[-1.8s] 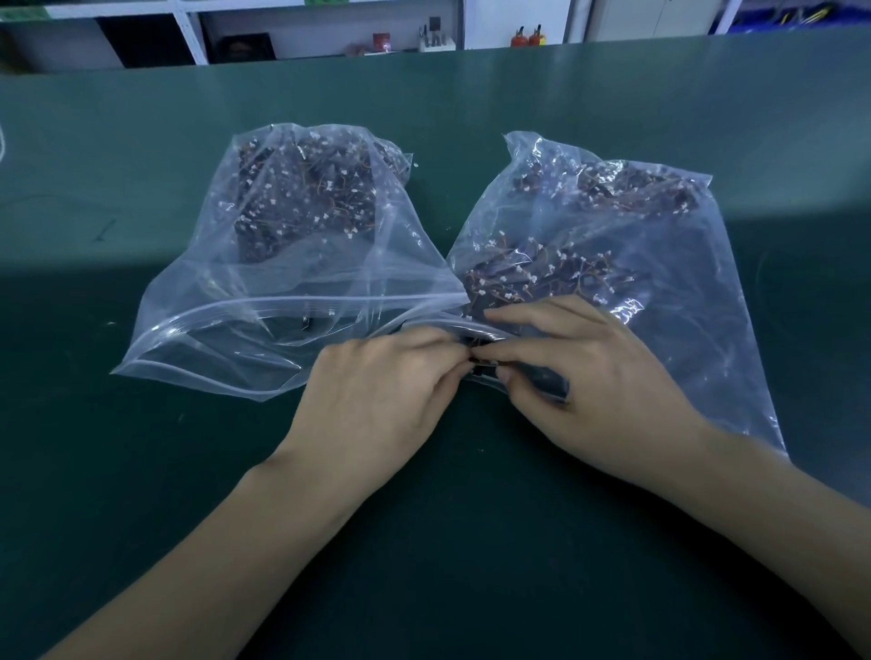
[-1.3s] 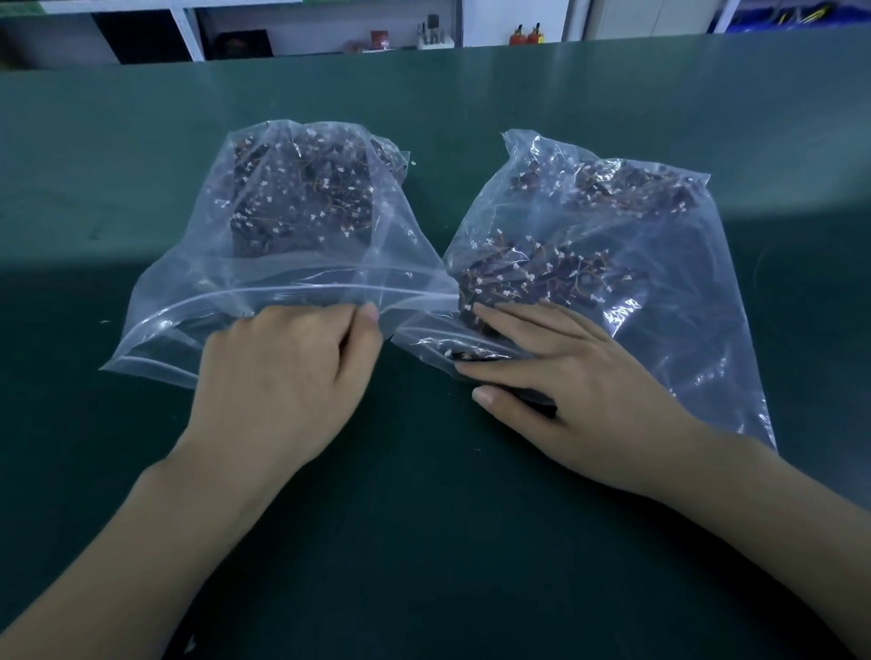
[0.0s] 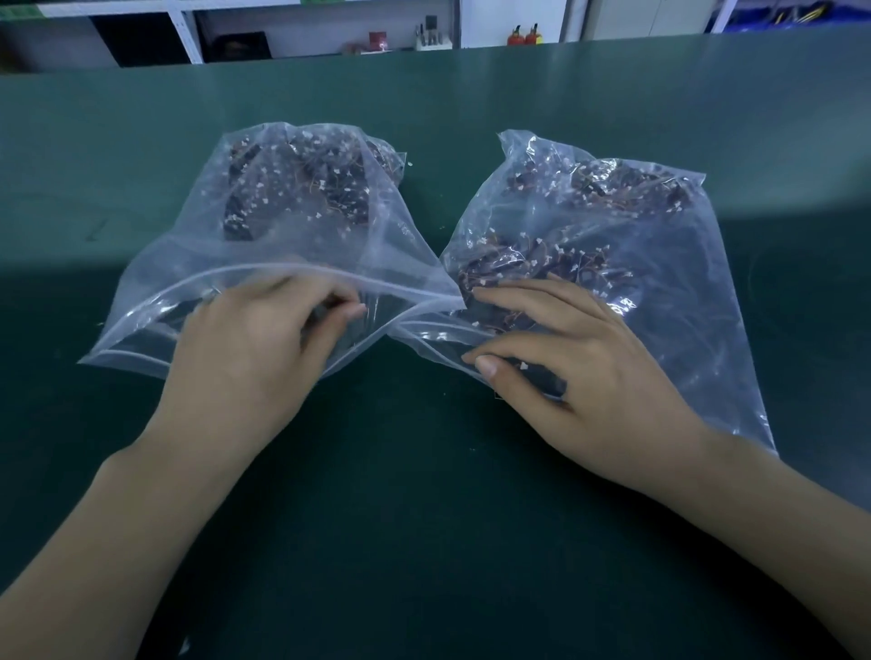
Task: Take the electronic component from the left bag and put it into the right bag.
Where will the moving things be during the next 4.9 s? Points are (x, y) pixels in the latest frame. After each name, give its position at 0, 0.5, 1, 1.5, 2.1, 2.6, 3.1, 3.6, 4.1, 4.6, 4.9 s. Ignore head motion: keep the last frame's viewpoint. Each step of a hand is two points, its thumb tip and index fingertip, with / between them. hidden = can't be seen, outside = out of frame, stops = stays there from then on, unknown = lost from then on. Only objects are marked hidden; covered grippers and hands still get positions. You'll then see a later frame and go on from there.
small black wired circuit board: hidden (504, 365) (471, 349) (469, 360) (466, 366) (468, 364) (468, 365) (467, 366) (470, 347) (464, 345) (474, 369)
left hand: (347, 301)/(346, 305) (478, 371)/(486, 375) (454, 357)/(479, 349) (444, 347)/(436, 378) (440, 351)/(434, 382) (443, 350)/(441, 379) (443, 351)/(441, 382) (443, 352)/(438, 383) (433, 344)/(431, 369) (434, 349)/(434, 346) (449, 371)/(454, 370)
right hand: (490, 355)/(482, 358) (519, 304)/(490, 378) (495, 338)/(478, 369) (492, 343)/(485, 362) (487, 357)/(472, 364) (488, 362)/(479, 371) (489, 365)/(480, 374) (489, 368)/(480, 376) (478, 372)/(473, 345) (523, 363)/(491, 300) (544, 331)/(528, 318)

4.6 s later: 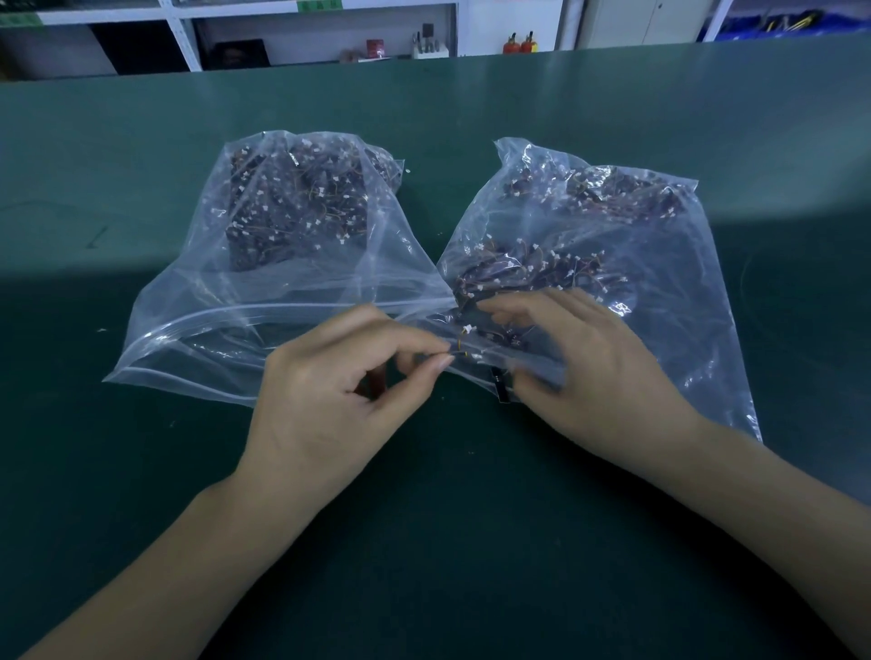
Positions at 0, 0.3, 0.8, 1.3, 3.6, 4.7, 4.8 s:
small black wired circuit board: (463, 350) (472, 373) (469, 361) hidden hidden hidden hidden
small black wired circuit board: hidden hidden hidden hidden (312, 325) (447, 384) (451, 374)
left hand: (433, 353)/(433, 351) (448, 375)/(453, 374) (461, 372)/(464, 351) (457, 371)/(457, 355) (313, 324)/(321, 322) (464, 382)/(467, 363) (459, 380)/(445, 354)
right hand: (520, 367)/(488, 306) (540, 336)/(525, 323) (530, 372)/(496, 381) (533, 363)/(488, 356) (518, 390)/(486, 395) (476, 370)/(467, 398) (474, 369)/(468, 390)

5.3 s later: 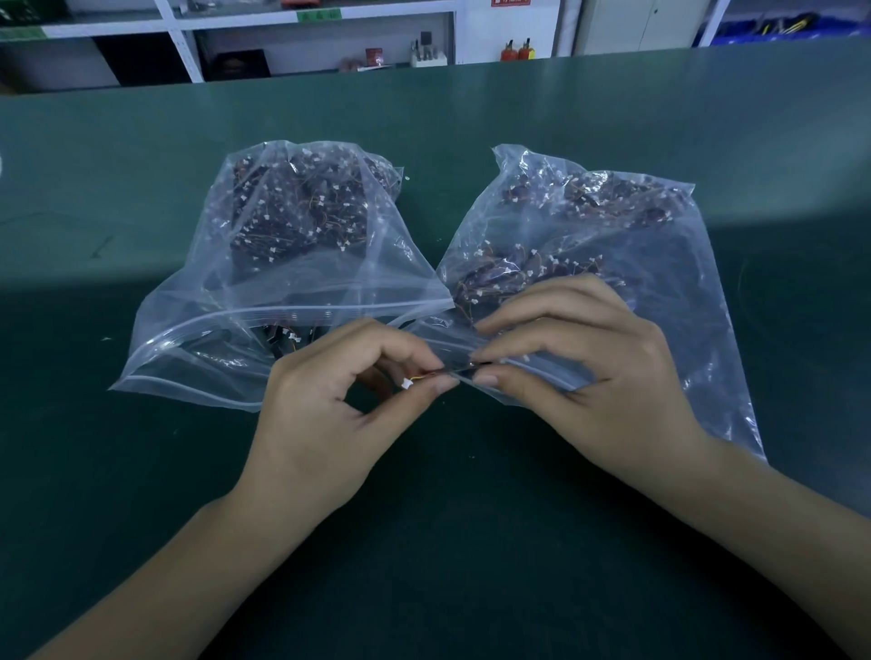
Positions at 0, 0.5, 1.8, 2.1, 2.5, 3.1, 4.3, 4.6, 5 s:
small black wired circuit board: (455, 370) (460, 376) (461, 375) (461, 377) (443, 355) (453, 363) hidden hidden hidden
left hand: (445, 378)/(432, 367) (452, 383)/(432, 379) (450, 382)/(434, 377) (450, 381)/(434, 378) (417, 353)/(426, 346) (423, 365)/(433, 367) (322, 303)/(292, 355) (317, 343)/(286, 358) (314, 363)/(313, 333)
right hand: (479, 362)/(483, 352) (477, 372)/(488, 364) (478, 373)/(489, 365) (477, 373)/(487, 367) (485, 372)/(481, 326) (524, 361)/(478, 359) (491, 371)/(473, 362) (494, 364)/(480, 366) (492, 365)/(481, 366)

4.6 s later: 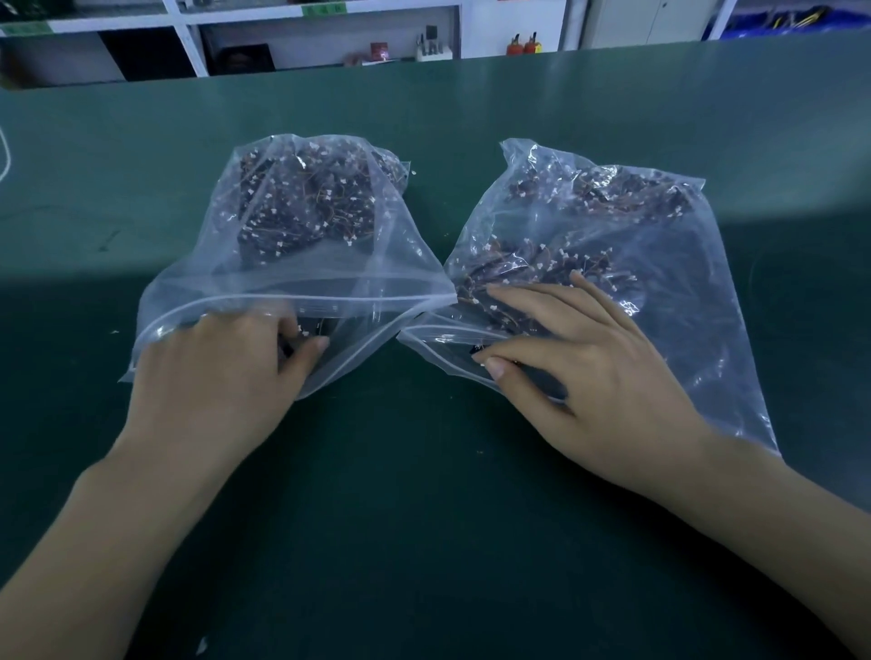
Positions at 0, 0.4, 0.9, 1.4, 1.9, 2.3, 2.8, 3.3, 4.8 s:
small black wired circuit board: hidden (314, 334) (463, 367) (472, 370) (471, 374) (473, 379) (472, 381) (467, 353) hidden
left hand: (324, 337)/(293, 352) (322, 357)/(320, 327) (436, 387)/(447, 355) (451, 380)/(431, 370) (445, 388)/(445, 386) (449, 393)/(447, 388) (442, 397)/(448, 395) (430, 359)/(436, 344) (459, 387)/(441, 393)
right hand: (503, 359)/(488, 361) (501, 359)/(489, 361) (491, 359)/(482, 356) (491, 368)/(493, 374) (488, 372)/(491, 376) (491, 376)/(491, 378) (487, 380)/(490, 383) (491, 371)/(488, 344) (496, 373)/(490, 351)

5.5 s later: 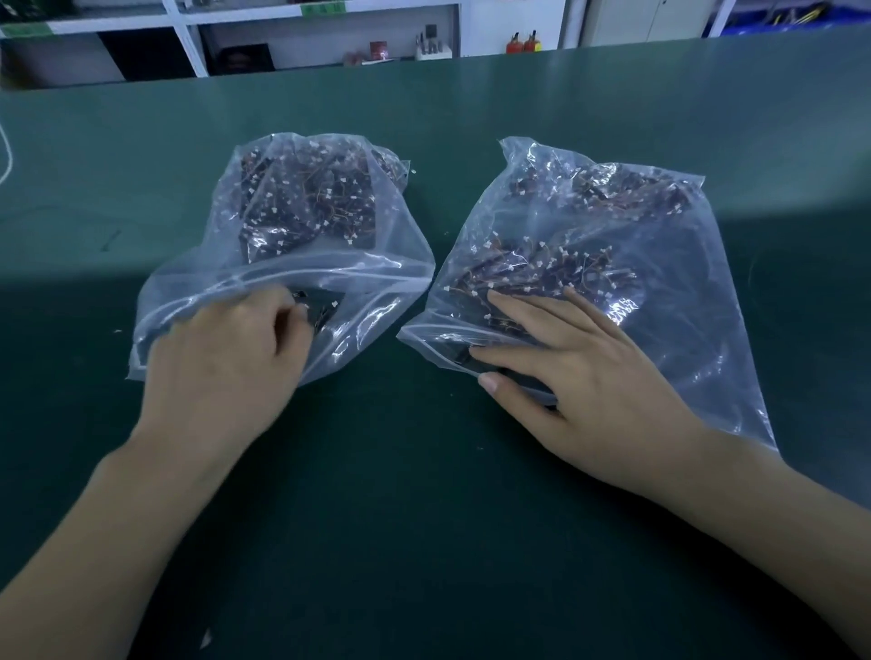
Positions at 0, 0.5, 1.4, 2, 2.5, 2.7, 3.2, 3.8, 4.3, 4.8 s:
left hand: (296, 307)/(284, 341) (298, 321)/(282, 358) (427, 353)/(435, 336) (441, 367)/(447, 363) (432, 376)/(446, 371) (442, 371)/(450, 365) (437, 365)/(446, 364) (444, 363)/(455, 343) (420, 349)/(436, 344) (443, 373)/(467, 363)
right hand: (493, 377)/(478, 355) (492, 382)/(478, 361) (486, 361)/(498, 347) (491, 357)/(487, 350) (488, 366)/(487, 361) (489, 363)/(489, 360) (488, 363)/(484, 359) (492, 357)/(489, 355) (547, 335)/(508, 340) (511, 373)/(473, 343)

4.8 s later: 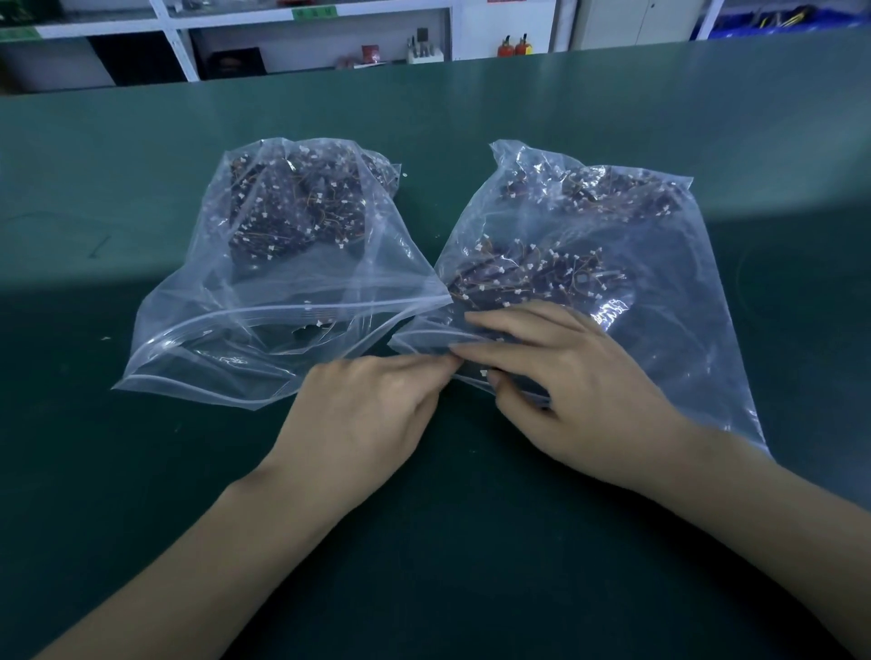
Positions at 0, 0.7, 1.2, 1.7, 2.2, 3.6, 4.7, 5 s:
small black wired circuit board: hidden hidden hidden (401, 332) (400, 323) (463, 383) (468, 368) (469, 368)
left hand: (434, 377)/(458, 366) (286, 323)/(251, 363) (309, 322)/(278, 371) (367, 357)/(355, 362) (371, 342)/(361, 357) (447, 398)/(436, 432) (445, 386)/(442, 394) (445, 383)/(442, 395)
right hand: (503, 376)/(464, 346) (491, 375)/(473, 342) (485, 375)/(471, 342) (492, 354)/(474, 354) (483, 358)/(465, 331) (477, 377)/(454, 360) (470, 368)/(469, 370) (476, 378)/(466, 376)

